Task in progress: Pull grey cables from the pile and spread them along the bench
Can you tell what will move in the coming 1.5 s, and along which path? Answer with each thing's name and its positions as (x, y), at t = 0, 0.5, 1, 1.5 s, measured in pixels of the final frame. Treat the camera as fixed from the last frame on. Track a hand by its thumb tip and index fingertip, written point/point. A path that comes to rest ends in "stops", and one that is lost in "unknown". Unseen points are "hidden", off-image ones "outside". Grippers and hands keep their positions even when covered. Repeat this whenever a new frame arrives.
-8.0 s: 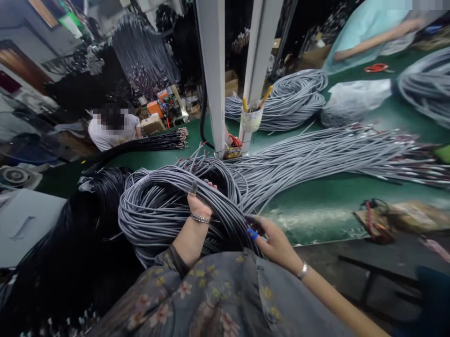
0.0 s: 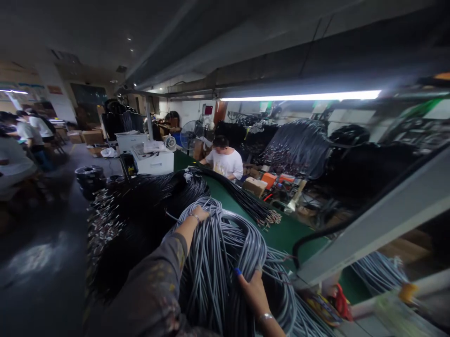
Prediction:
bundle of grey cables: (221, 243) (219, 246) (209, 240) (198, 255)
left hand: (211, 216)/(202, 209) (207, 211)/(198, 200) (183, 214)/(177, 207) unknown
right hand: (239, 268)/(250, 267) (246, 265)/(257, 262) (246, 250)/(253, 242) (220, 303)/(224, 289)

